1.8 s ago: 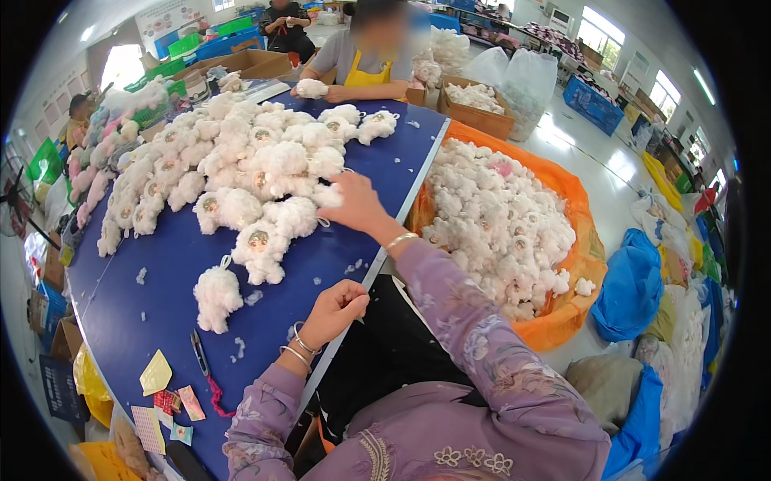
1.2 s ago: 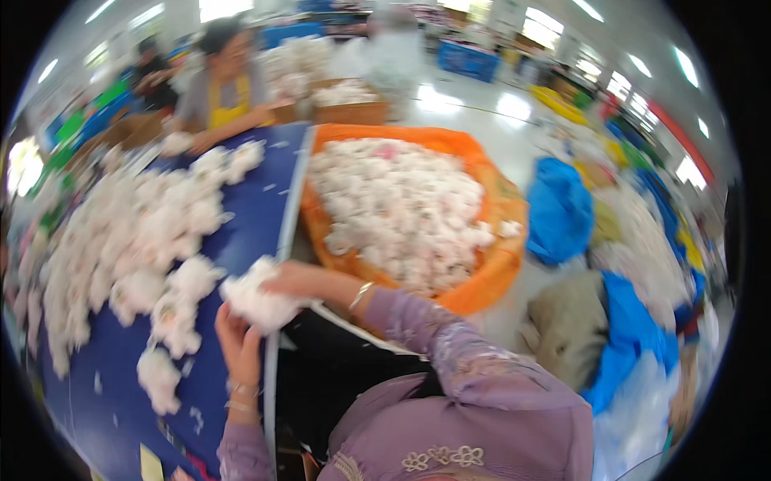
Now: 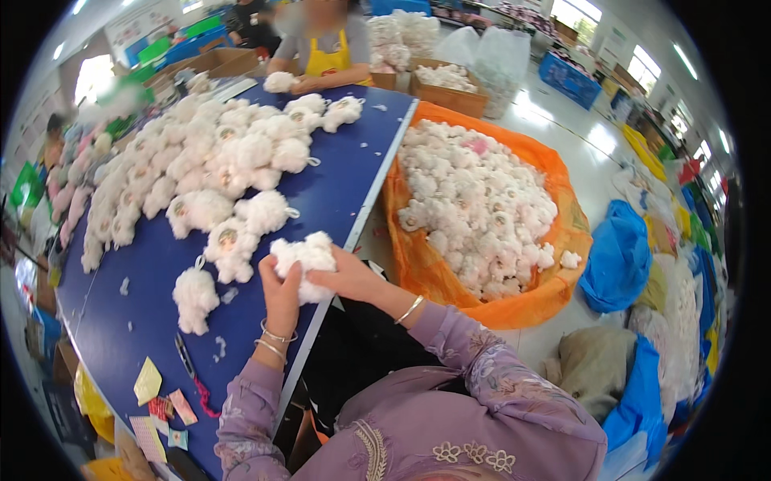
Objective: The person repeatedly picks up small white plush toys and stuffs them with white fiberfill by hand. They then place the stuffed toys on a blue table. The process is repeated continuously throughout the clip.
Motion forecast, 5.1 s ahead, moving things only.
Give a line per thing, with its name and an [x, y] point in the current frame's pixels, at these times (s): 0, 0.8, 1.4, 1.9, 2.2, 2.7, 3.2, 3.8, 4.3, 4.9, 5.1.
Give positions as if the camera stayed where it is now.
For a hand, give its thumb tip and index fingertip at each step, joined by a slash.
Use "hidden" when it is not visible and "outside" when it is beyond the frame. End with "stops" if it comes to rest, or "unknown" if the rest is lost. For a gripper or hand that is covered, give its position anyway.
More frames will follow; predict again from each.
white plush toy: [305, 265] [398, 204] [468, 170] hidden hidden hidden hidden hidden hidden hidden hidden
white plush toy: [265, 212] [265, 212] [265, 212] [265, 212] [265, 212] [266, 203] [334, 254] [308, 248] [309, 255] stops
left hand: [296, 265]/[283, 257] [305, 272]/[285, 245] [308, 276]/[307, 257] [325, 275]/[328, 261] [332, 275]/[337, 272] [317, 265]/[316, 256] [342, 277]/[339, 261] [318, 262]/[317, 252] [317, 267]/[320, 272] [318, 273]/[322, 267] [320, 274]/[322, 268]
right hand: [310, 275]/[304, 250] [407, 199]/[403, 194] [469, 161]/[479, 164] [461, 151]/[470, 148] [330, 195]/[329, 182] [272, 213]/[274, 190] [326, 242]/[326, 228] [306, 243]/[303, 228] [306, 245]/[306, 233] [308, 257]/[307, 240] [310, 258]/[307, 240]

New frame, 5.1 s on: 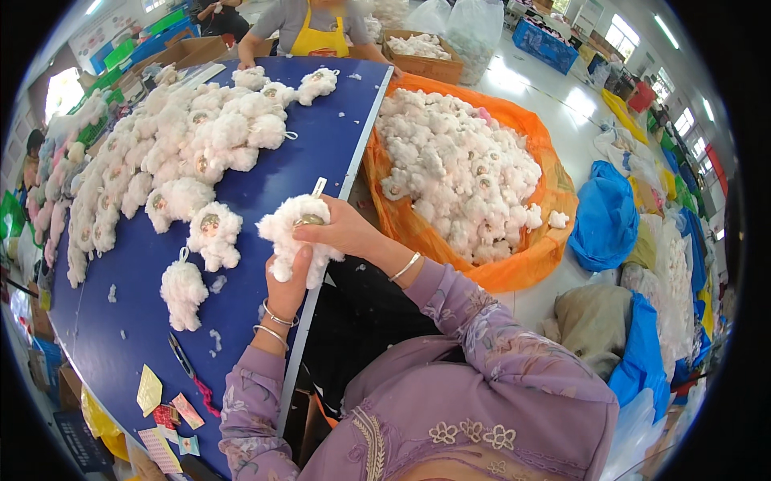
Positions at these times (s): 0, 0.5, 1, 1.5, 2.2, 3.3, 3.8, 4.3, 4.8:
white plush toy: [299, 234] [304, 231] [351, 166] hidden hidden hidden hidden hidden hidden
white plush toy: [214, 234] [214, 234] [214, 234] [216, 238] [285, 228] hidden hidden hidden hidden
white plush toy: [183, 293] [183, 293] [183, 293] [183, 293] [183, 293] [183, 300] [243, 189] [286, 225] [293, 227]
left hand: [309, 250]/[311, 243] [303, 246]/[303, 237] [327, 246]/[328, 242] [329, 245]/[331, 260] [298, 236]/[264, 219] [326, 261]/[319, 242] [287, 229]/[286, 222] [280, 231]/[291, 233] [278, 232]/[292, 239]
right hand: [297, 233]/[293, 216] [305, 233]/[302, 211] [372, 139]/[356, 138] [215, 229]/[230, 200] [293, 219]/[287, 201] [186, 300]/[162, 275] [248, 196]/[250, 155] [298, 217]/[291, 204] [310, 215]/[297, 207]

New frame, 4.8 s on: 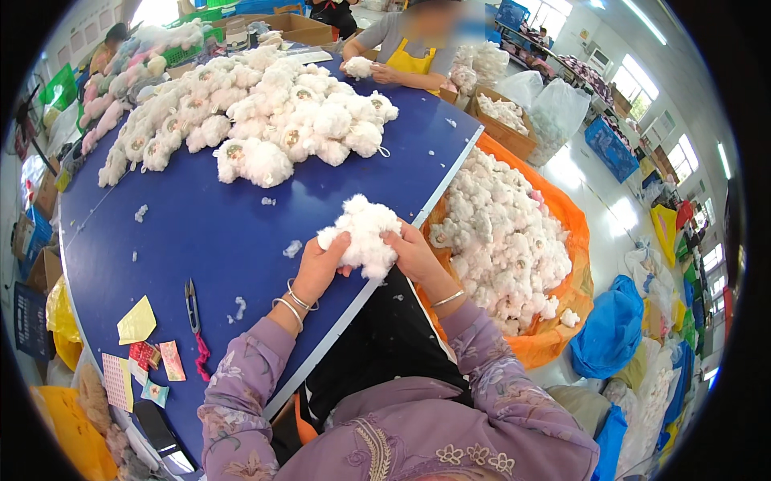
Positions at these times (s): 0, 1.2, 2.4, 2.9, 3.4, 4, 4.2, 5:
white plush toy: [334, 149] [334, 147] [374, 246] [350, 237] [348, 237] [358, 244] [361, 244] [535, 142]
left hand: [347, 235]/[355, 246] [356, 236]/[360, 249] [369, 265]/[367, 242] [330, 240]/[335, 228] [348, 258]/[346, 242] [370, 269]/[368, 250] [373, 268]/[371, 249] [379, 263]/[365, 271]
right hand: [380, 232]/[370, 219] [329, 157]/[338, 142] [379, 216]/[372, 215] [354, 253]/[356, 226] [347, 246]/[354, 223] [355, 240]/[353, 229] [360, 243]/[356, 230] [468, 162]/[432, 147]

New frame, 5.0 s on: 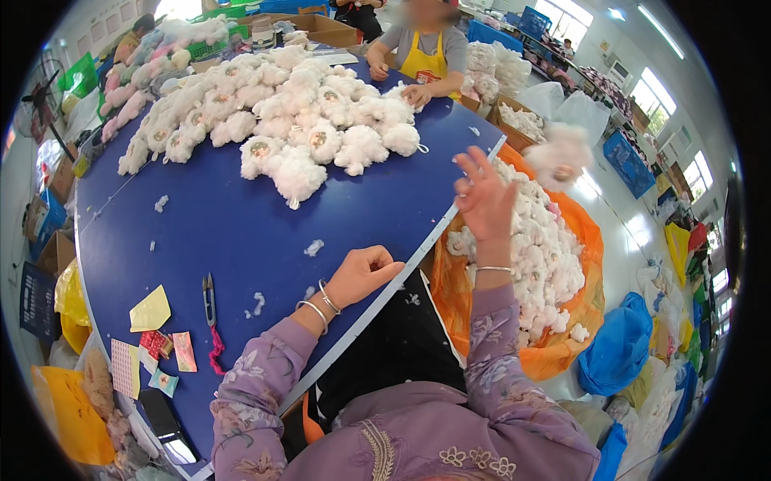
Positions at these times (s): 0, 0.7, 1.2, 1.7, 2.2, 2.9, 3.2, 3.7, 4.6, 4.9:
white plush toy: [296, 176] [303, 190] [389, 234] [369, 227] [371, 233] [379, 233] [559, 113] hidden hidden hidden
white plush toy: [360, 149] [360, 149] [360, 149] [360, 149] [360, 149] [360, 149] [360, 149] [356, 161] [359, 234] [382, 226]
left hand: [400, 267]/[386, 274] [393, 265]/[387, 267] [396, 257]/[388, 239] [385, 248]/[383, 251] [384, 249]/[380, 248] [386, 248]/[379, 242] [387, 245]/[372, 255] [384, 246]/[374, 257] [373, 240]/[344, 202] [382, 247]/[343, 202]
right hand: [494, 172]/[459, 156] [303, 204]/[299, 173] [386, 200]/[377, 210] [365, 214]/[370, 207] [373, 215]/[368, 214] [382, 220]/[380, 207] [462, 145]/[445, 137] [354, 174]/[361, 149] [371, 244]/[371, 216] [386, 224]/[384, 209]

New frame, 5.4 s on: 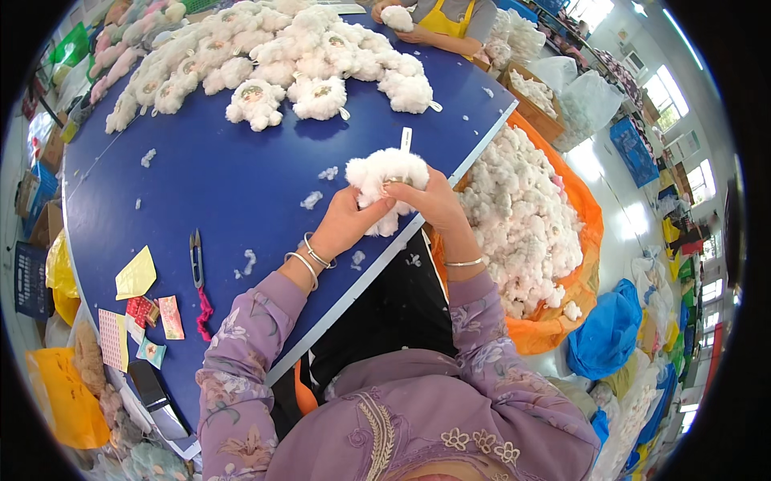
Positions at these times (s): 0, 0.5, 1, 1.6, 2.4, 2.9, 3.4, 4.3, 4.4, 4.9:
white plush toy: [388, 186] [388, 182] [384, 173] [379, 169] hidden hidden hidden hidden hidden hidden
white plush toy: [228, 76] [228, 76] [228, 76] [228, 76] [228, 76] [228, 76] [246, 112] [265, 135] [274, 142] [313, 153]
bunch of white plush toys: hidden hidden hidden [202, 45] [202, 45] [229, 43] [283, 57] [340, 64] stops
white plush toy: hidden hidden hidden hidden [170, 85] [170, 85] [170, 85] [212, 103] [229, 100] [245, 129]
white plush toy: hidden hidden hidden hidden hidden hidden [214, 93] [250, 104] [263, 104] [273, 129]
left hand: [389, 199]/[389, 191] [388, 196]/[388, 188] [380, 194]/[380, 182] [376, 189]/[371, 167] [233, 78]/[231, 80] [223, 45]/[215, 44] [278, 69]/[276, 65] [219, 63]/[217, 63] [241, 57]/[243, 57] [224, 94]/[248, 95]
right hand: [390, 186]/[390, 168] [392, 180]/[385, 167] [384, 178]/[382, 170] [380, 176]/[379, 166] [400, 155]/[407, 155] [386, 162]/[397, 158] [394, 116]/[392, 119] [386, 138]/[385, 128] [385, 136]/[384, 128] [393, 113]/[385, 129]

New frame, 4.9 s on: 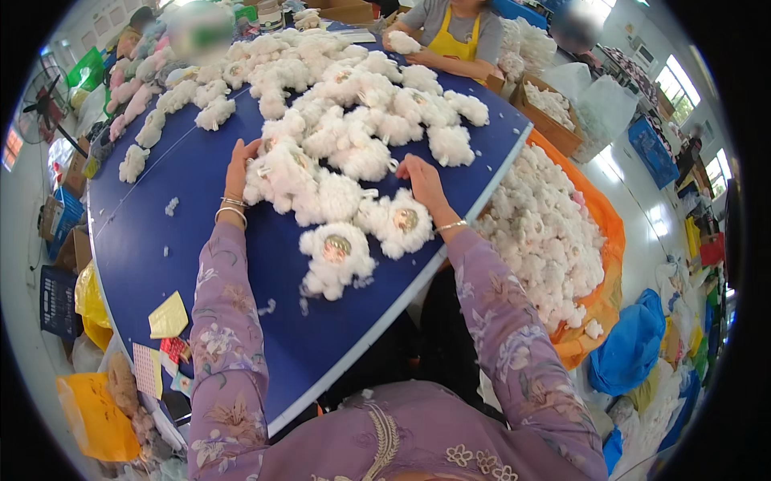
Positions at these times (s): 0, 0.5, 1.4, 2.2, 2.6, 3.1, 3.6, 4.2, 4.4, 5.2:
white plush toy: [400, 224] [381, 219] [419, 311] [419, 308] [629, 223] hidden hidden hidden hidden hidden
white plush toy: [336, 257] [336, 257] [336, 257] [336, 257] [336, 257] [341, 257] [433, 259] [420, 298] [436, 301] hidden
white plush toy: [331, 200] [340, 204] [340, 204] [340, 204] [340, 204] [340, 204] [340, 204] [340, 204] [340, 204] [319, 210]
left hand: [239, 143]/[262, 142] [270, 192]/[253, 171] [428, 340]/[431, 334] [436, 343]/[439, 318] [455, 345]/[442, 342] [448, 343]/[442, 338] [415, 299]/[411, 278] [434, 325]/[433, 311] [449, 336]/[451, 307] [394, 260]/[391, 276]
right hand: [408, 159]/[401, 174] [388, 227]/[401, 197] [436, 336]/[435, 303] [433, 325]/[424, 307] [575, 245]/[541, 211] [340, 261]/[353, 232] [442, 277]/[449, 233] [440, 321]/[430, 298] [451, 316]/[444, 291] [332, 232]/[325, 196]

